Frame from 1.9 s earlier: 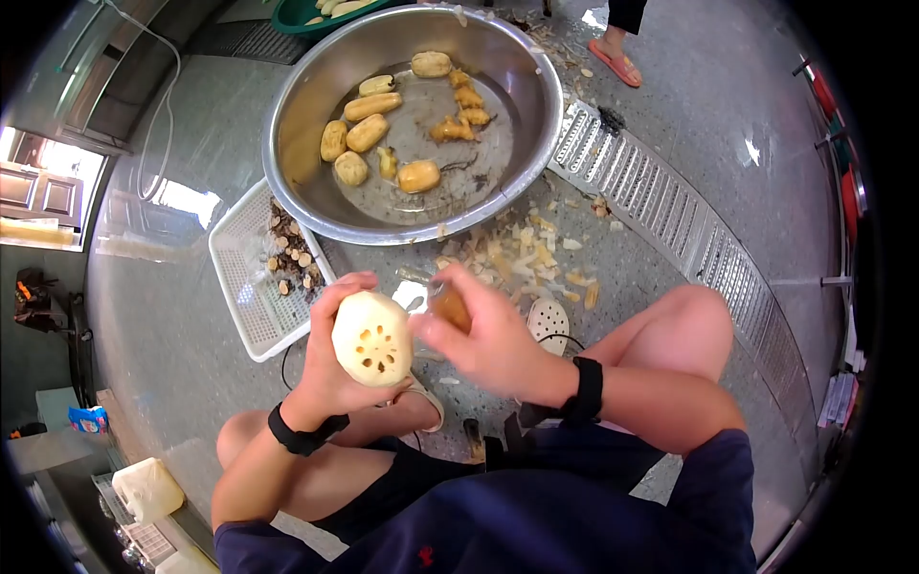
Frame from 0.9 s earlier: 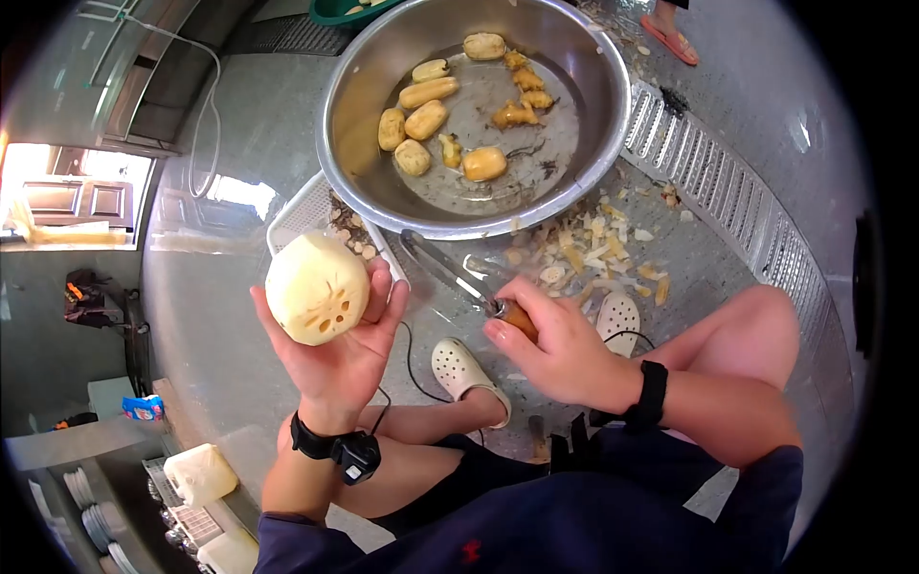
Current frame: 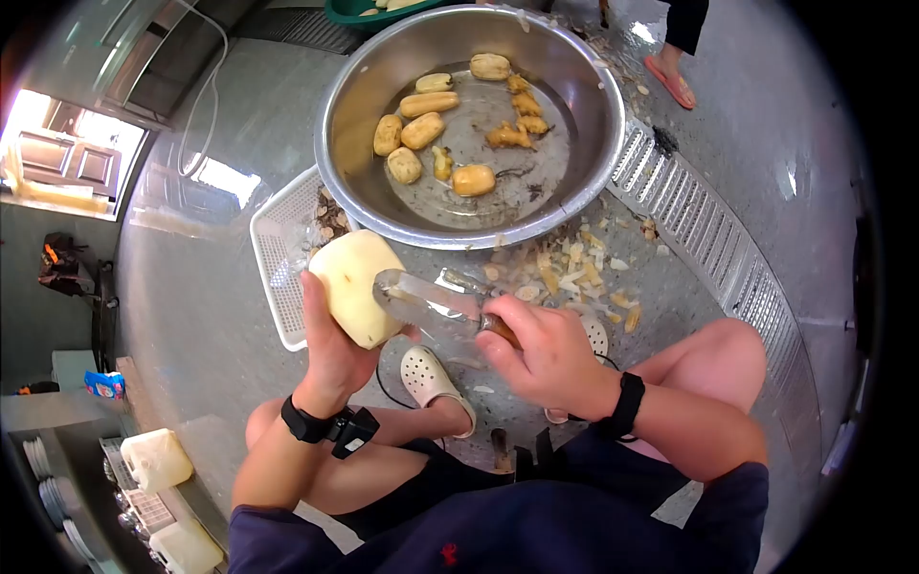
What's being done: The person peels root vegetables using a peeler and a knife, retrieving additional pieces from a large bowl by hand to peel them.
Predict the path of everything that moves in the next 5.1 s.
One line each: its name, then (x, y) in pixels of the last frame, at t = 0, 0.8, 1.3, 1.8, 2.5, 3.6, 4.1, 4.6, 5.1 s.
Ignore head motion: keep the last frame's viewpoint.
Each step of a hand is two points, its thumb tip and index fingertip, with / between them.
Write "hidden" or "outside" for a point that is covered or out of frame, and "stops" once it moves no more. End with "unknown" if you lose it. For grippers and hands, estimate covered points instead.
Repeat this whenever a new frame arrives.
short peeled lotus root: (360, 288) (360, 293) (362, 304) (419, 314) outside hidden hidden hidden hidden
metal peeler with wooden handle: (442, 306) (421, 332) (478, 244) (489, 262) (526, 173) (587, 143) (588, 164) stops
long lotus root: (429, 103) (429, 103) (429, 103) (429, 103) (429, 103) (429, 103) (429, 103) (435, 106) (444, 122)
medium oval unpeeled lotus root: (422, 131) (422, 131) (422, 131) (422, 131) (422, 131) (422, 131) (432, 134) (447, 155) (447, 155)
left hand: (292, 270)/(371, 246) (324, 265)/(377, 258) (319, 275)/(383, 262) (414, 289)/(438, 304) outside/(387, 18) (408, 147)/(401, 142) (436, 131)/(422, 120) (442, 119)/(429, 101) (449, 132)/(430, 116)
right hand: (476, 345)/(493, 323) (472, 341)/(482, 319) (502, 286)/(510, 276) (505, 278)/(506, 305) (558, 196)/(563, 219) (614, 162)/(626, 177) (614, 177)/(618, 177) (610, 181)/(618, 185) (612, 180)/(622, 187)

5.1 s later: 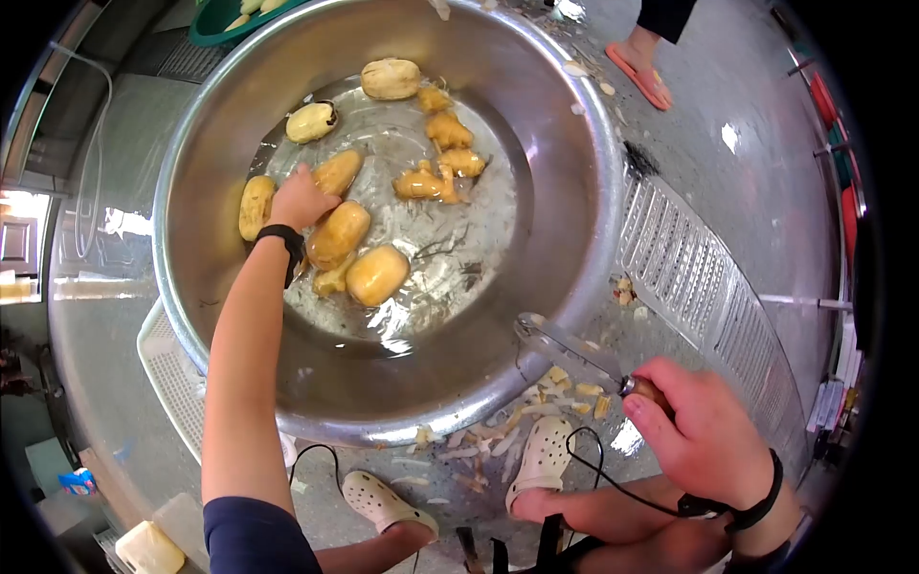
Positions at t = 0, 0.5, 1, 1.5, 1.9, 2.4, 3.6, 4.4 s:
metal peeler with wooden handle: (583, 357) (533, 441) outside outside outside outside (537, 496) (549, 573)
long lotus root: (327, 181) (332, 345) (405, 573) outside outside outside outside outside
left hand: (335, 198)/(307, 174) (331, 354)/(330, 333) (375, 572)/(427, 549) outside outside outside outside outside
right hand: (629, 405)/(640, 399) (550, 516)/(569, 473) outside outside outside outside (551, 524)/(555, 510) outside

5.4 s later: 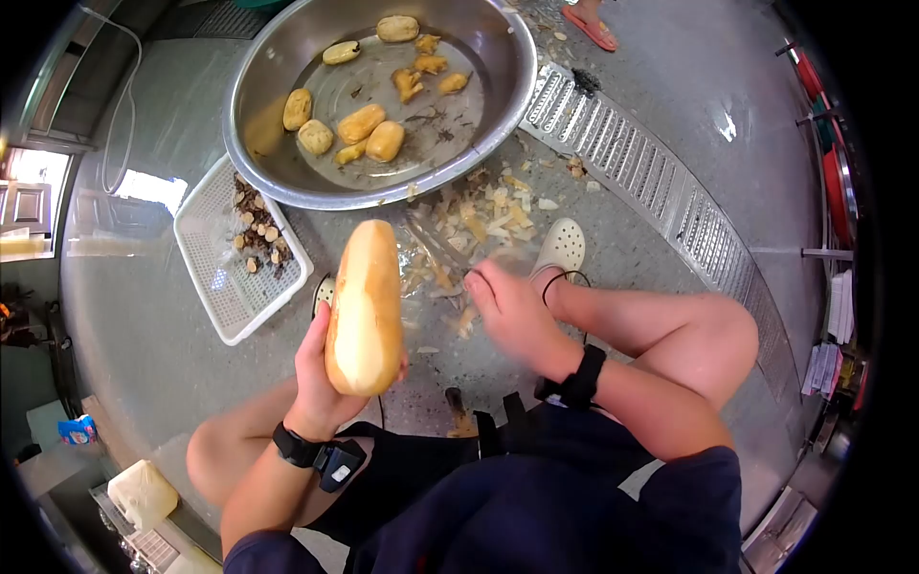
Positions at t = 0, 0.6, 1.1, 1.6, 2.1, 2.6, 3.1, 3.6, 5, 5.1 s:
metal peeler with wooden handle: (445, 255) (409, 284) (432, 268) (419, 270) (373, 376) (453, 229) (369, 375) (414, 278) (375, 374) (377, 374)
long lotus root: (365, 309) (380, 322) (379, 322) (375, 319) (367, 303) (377, 328) (366, 312) (388, 339) (371, 312) (370, 310)
left hand: (318, 302)/(388, 300) (342, 305)/(396, 309) (329, 310)/(397, 312) (322, 313)/(399, 316) (312, 290)/(387, 282) (330, 307)/(406, 308) (315, 297)/(391, 292) (343, 304)/(414, 309) (326, 293)/(387, 287) (326, 296)/(386, 287)
right hand: (468, 285)/(472, 284) (441, 303)/(450, 297) (426, 293)/(443, 274) (428, 308)/(444, 279) (417, 389)/(437, 359) (477, 254)/(485, 263) (412, 391)/(432, 361) (440, 297)/(458, 288) (421, 386)/(441, 363) (422, 383)/(444, 362)

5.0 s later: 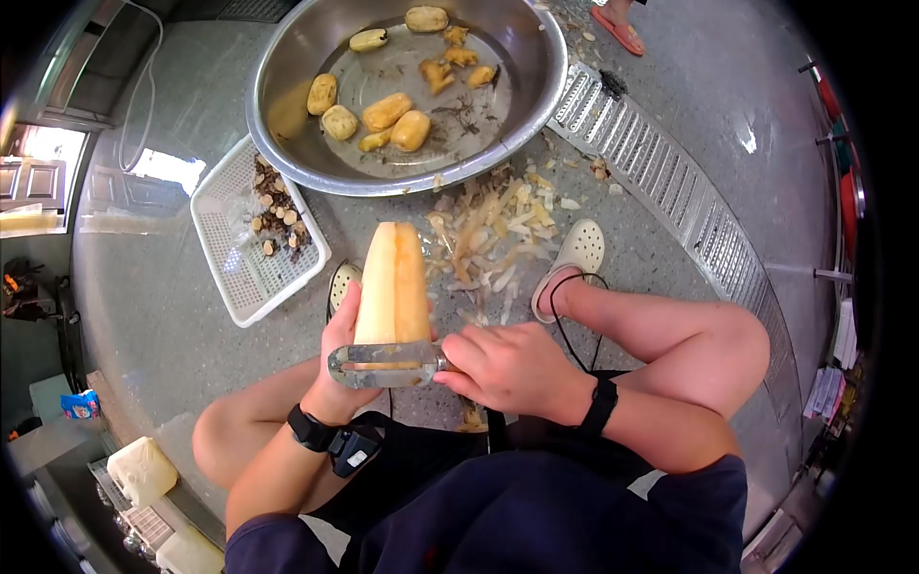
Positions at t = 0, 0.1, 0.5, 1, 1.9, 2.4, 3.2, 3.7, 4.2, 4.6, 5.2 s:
metal peeler with wooden handle: (395, 364) (397, 365) (399, 349) (406, 289) (479, 257) (459, 258) (436, 271) (487, 230) (393, 338) (400, 331) (398, 341)
long lotus root: (393, 301) (393, 299) (390, 296) (387, 291) (436, 349) (382, 311) (409, 312) (395, 305) (391, 304) (394, 313) (387, 306)
left hand: (348, 280)/(411, 277) (348, 283)/(410, 278) (344, 278)/(404, 271) (333, 273)/(391, 265) (412, 325)/(448, 322) (342, 294)/(406, 290) (368, 294)/(423, 288) (350, 287)/(413, 286) (342, 286)/(409, 280) (345, 292)/(414, 291) (334, 284)/(400, 278)
right hand: (441, 379)/(462, 358) (442, 377)/(466, 356) (439, 358)/(466, 339) (447, 312)/(472, 302) (495, 256)/(510, 261) (464, 274)/(475, 279) (431, 337)/(450, 311) (478, 285)/(490, 274) (439, 359)/(454, 334) (445, 346)/(459, 323) (447, 355)/(467, 334)

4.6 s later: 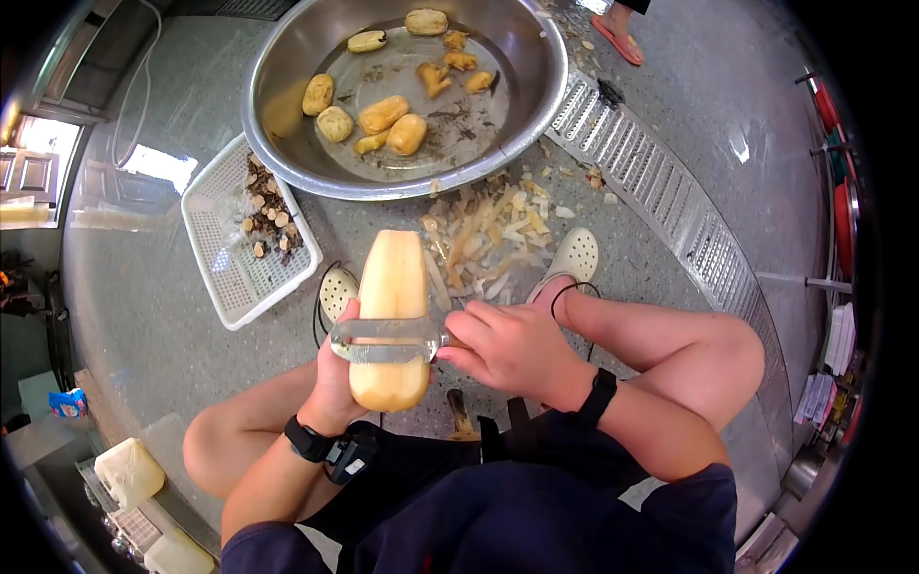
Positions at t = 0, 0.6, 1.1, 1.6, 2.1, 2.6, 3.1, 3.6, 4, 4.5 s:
metal peeler with wooden handle: (398, 340) (396, 351) (398, 344) (400, 337) (401, 332) (401, 325) (405, 315) (404, 323) (407, 312) (403, 298)
left hand: (341, 299)/(411, 299) (329, 291)/(397, 286) (330, 297)/(399, 295) (330, 299)/(396, 292) (340, 302)/(409, 299) (335, 300)/(406, 303) (336, 304)/(399, 294) (349, 302)/(420, 318) (349, 309)/(418, 309) (348, 306)/(395, 283)
right hand: (444, 356)/(458, 333) (446, 365)/(466, 344) (445, 355)/(465, 335) (446, 350)/(470, 332) (447, 346)/(469, 325) (450, 341)/(467, 318) (451, 338)/(471, 316) (451, 335)/(471, 313) (451, 330)/(470, 311) (442, 327)/(462, 313)

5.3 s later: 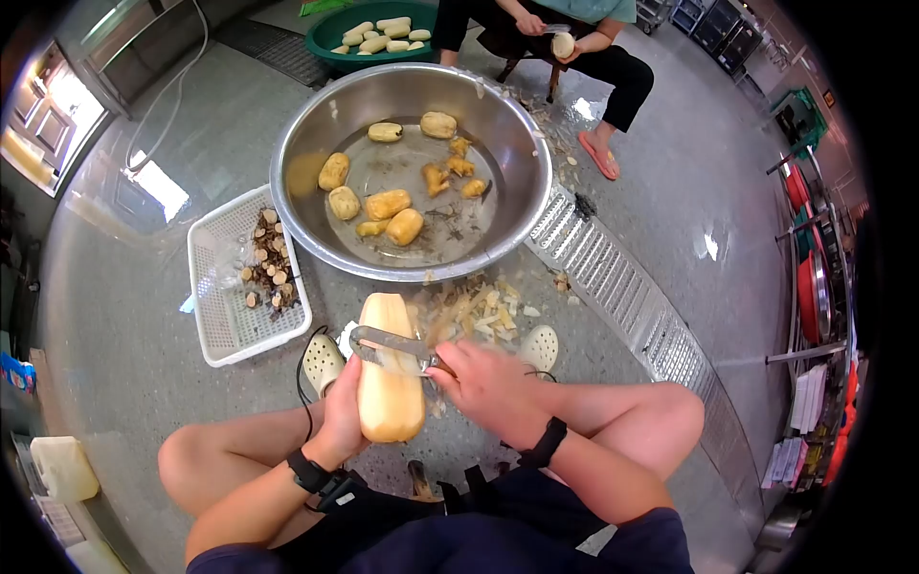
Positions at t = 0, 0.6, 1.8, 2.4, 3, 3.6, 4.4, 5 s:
metal peeler with wooden handle: (401, 352) (394, 353) (400, 349) (403, 342) (402, 343) (394, 352) (468, 284) (437, 321)
long lotus root: (389, 369) (386, 372) (391, 376) (396, 374) (396, 379) (398, 375) (401, 416) (410, 391)
left hand: (353, 356)/(397, 352) (352, 354)/(402, 363) (355, 358)/(409, 367) (360, 360)/(406, 359) (361, 365)/(401, 359) (386, 369)/(402, 363) (412, 420)/(418, 399) (427, 398)/(418, 361)
right hand: (427, 374)/(444, 362) (428, 369)/(444, 353) (436, 366)/(455, 349) (429, 364)/(445, 353) (431, 364)/(450, 356) (429, 376)/(447, 362) (480, 313)/(498, 311) (428, 380)/(447, 353)

